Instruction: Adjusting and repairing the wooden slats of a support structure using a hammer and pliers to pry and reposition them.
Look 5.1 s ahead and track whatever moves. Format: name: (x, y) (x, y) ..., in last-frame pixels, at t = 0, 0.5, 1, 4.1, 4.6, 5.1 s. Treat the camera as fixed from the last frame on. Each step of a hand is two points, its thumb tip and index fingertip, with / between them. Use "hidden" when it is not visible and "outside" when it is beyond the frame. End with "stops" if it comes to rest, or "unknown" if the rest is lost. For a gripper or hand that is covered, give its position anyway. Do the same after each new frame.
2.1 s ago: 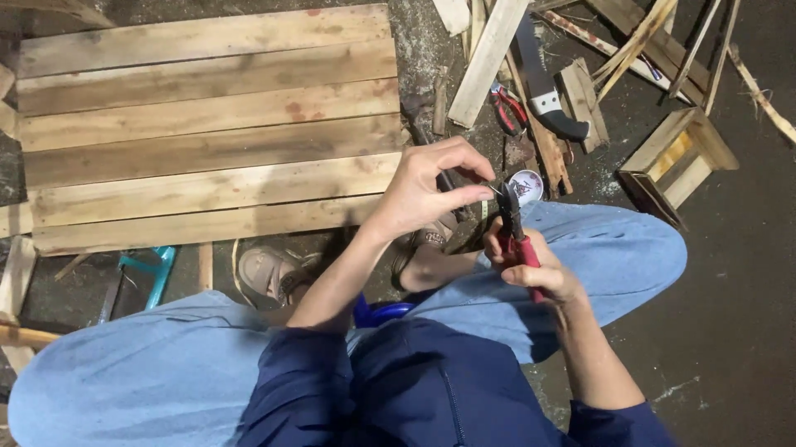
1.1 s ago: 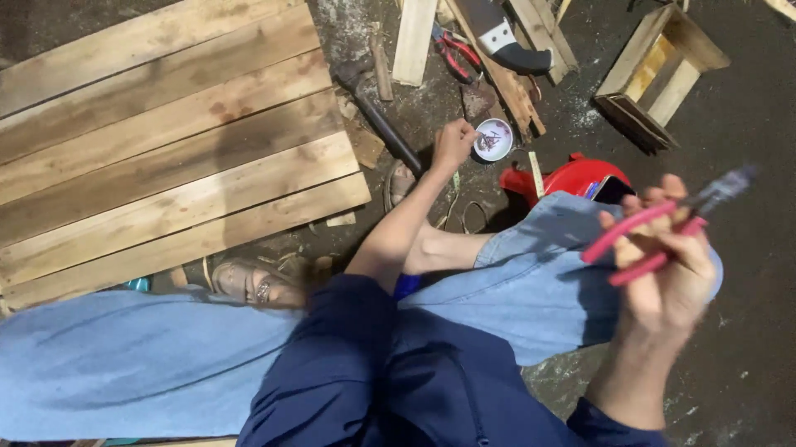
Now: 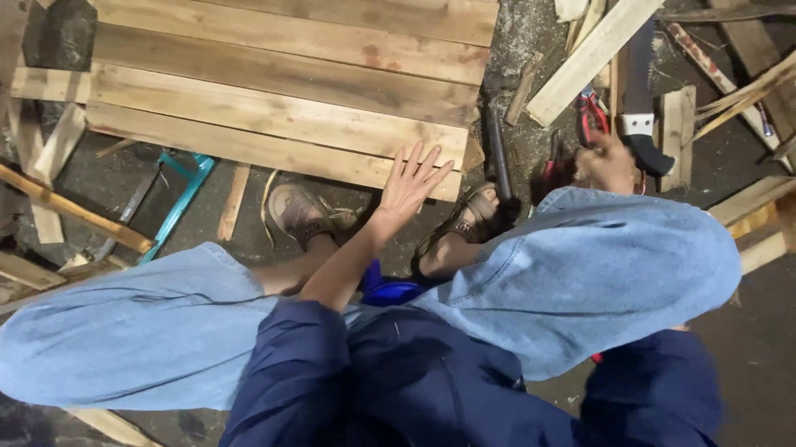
slatted wooden panel with supports: (286, 81) (289, 75) (217, 41) (276, 41) (286, 74) (302, 77)
left hand: (432, 177)/(454, 161) (420, 208)/(448, 166) (221, 175)/(230, 134) unknown
right hand: (579, 152)/(589, 136) (585, 79)/(588, 4) outside (454, 149)/(456, 144) (465, 179)/(461, 180) (470, 175)/(473, 174)

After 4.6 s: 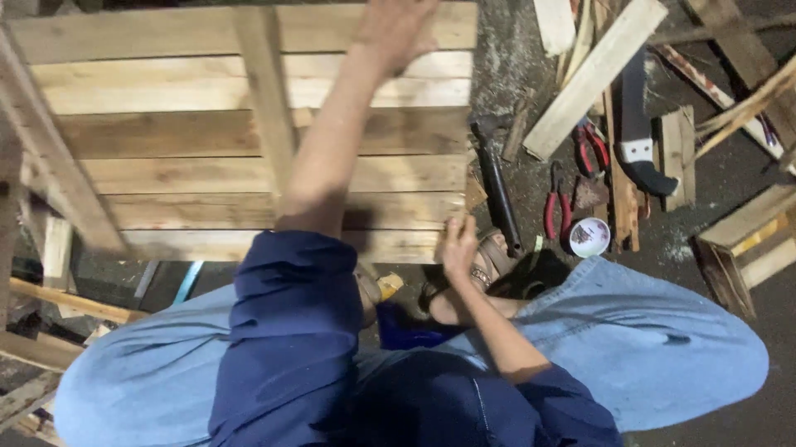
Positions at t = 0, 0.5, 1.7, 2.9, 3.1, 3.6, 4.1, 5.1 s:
slatted wooden panel with supports: (255, 130) (275, 128) (252, 152) stops
black-handled claw hammer: (495, 184) (495, 184) (493, 176) (469, 212) (455, 208) (455, 202) (453, 205) (446, 186)
right hand: (452, 219)/(450, 218) (458, 215)/(461, 211) (489, 184)/(506, 173) (466, 211)/(474, 225) (458, 211)/(457, 215) (453, 207)/(454, 214) (446, 218)/(448, 215) (443, 188)/(445, 203)

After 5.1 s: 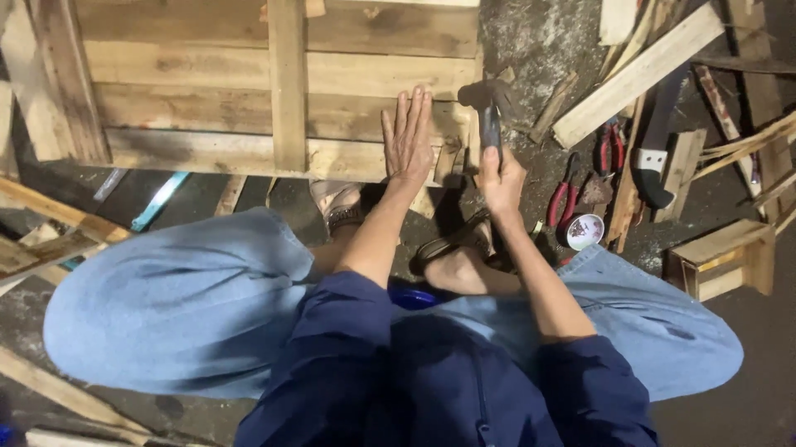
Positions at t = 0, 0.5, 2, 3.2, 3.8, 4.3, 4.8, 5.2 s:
black-handled claw hammer: (491, 147) (521, 140) (505, 120) (517, 176) (531, 171) (533, 188) (523, 181) (528, 170)
left hand: (422, 129)/(429, 93) (423, 131)/(434, 94) (424, 134)/(431, 98) (448, 157)/(458, 131) (439, 140)/(436, 111) (434, 134)/(431, 104) (435, 131)/(436, 102) (446, 146)/(455, 124)
right hand: (489, 147)/(483, 164) (527, 127)/(509, 149) (501, 109)/(491, 130) (513, 156)/(512, 169) (540, 159)/(521, 177) (529, 180)/(518, 197) (526, 176)/(515, 191) (536, 160)/(521, 174)

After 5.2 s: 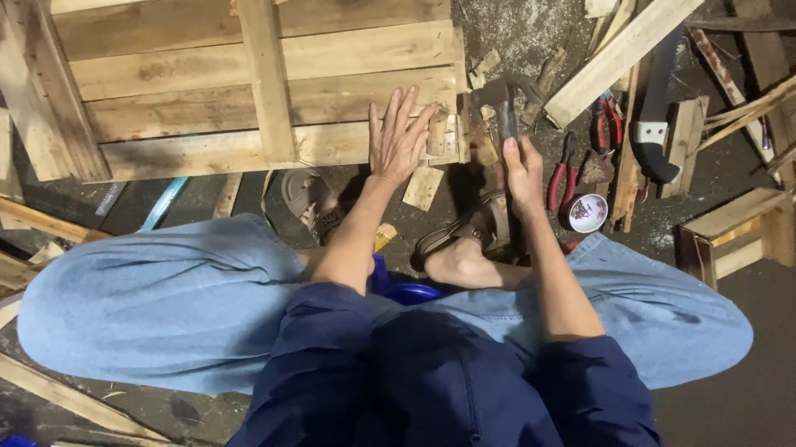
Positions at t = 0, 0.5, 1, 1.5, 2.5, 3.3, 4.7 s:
black-handled claw hammer: (510, 147) (527, 157) (581, 159) (603, 59) (431, 129) (491, 131) (449, 131)
left hand: (426, 131)/(433, 108) (428, 122)/(433, 108) (407, 113)/(396, 79) (403, 114)/(388, 83) (409, 130)/(381, 89) (409, 125)/(379, 85) (399, 120)/(375, 89)
right hand: (516, 135)/(503, 151) (526, 135)/(515, 125) (540, 127)/(534, 128) (540, 74)/(545, 88) (433, 117)/(427, 118) (475, 99)/(466, 95) (420, 112)/(424, 111)

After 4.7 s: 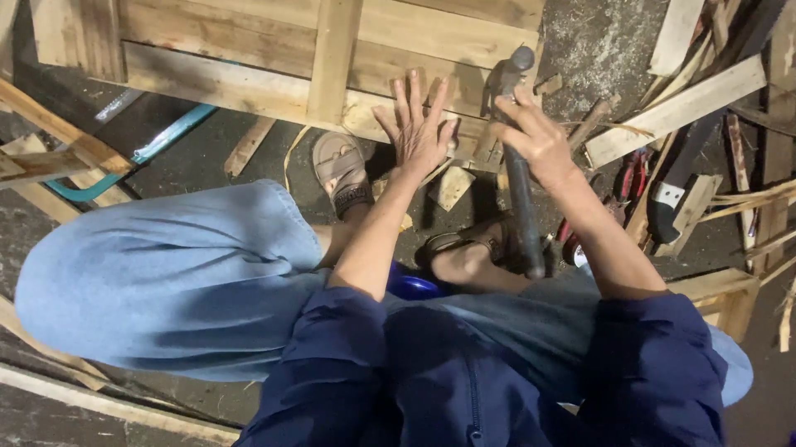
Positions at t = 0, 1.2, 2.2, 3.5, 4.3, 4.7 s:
black-handled claw hammer: (517, 155) (598, 48) (563, 202) (522, 166) (518, 159) (554, 163)
left hand: (454, 121)/(444, 83) (452, 101)/(423, 67) (449, 104)/(425, 78) (448, 99)/(430, 65) (458, 111)/(439, 73) (456, 111)/(439, 74)
right hand: (496, 127)/(498, 127) (573, 36)/(590, 35) (542, 198)/(568, 162) (529, 196)/(534, 146) (529, 184)/(510, 127) (527, 166)/(505, 139)

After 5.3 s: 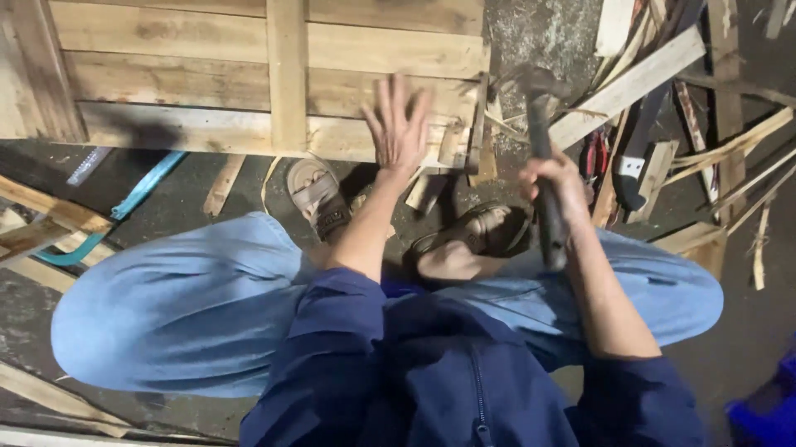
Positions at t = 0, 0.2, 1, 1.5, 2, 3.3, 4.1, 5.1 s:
black-handled claw hammer: (544, 161) (564, 170) (561, 205) (524, 213) (576, 183) (433, 105) (503, 108) (386, 135)
left hand: (429, 115)/(426, 85) (458, 139)/(456, 111) (459, 130)/(454, 115) (462, 143)/(464, 106) (463, 132)/(460, 113) (396, 104)/(366, 76) (392, 100)/(363, 75) (392, 105)/(359, 80)
right hand: (531, 167)/(531, 144) (562, 161)/(558, 174) (562, 195)/(541, 171) (515, 214)/(508, 186) (555, 176)/(567, 163) (440, 144)/(441, 143) (468, 130)/(471, 135) (421, 154)/(419, 147)

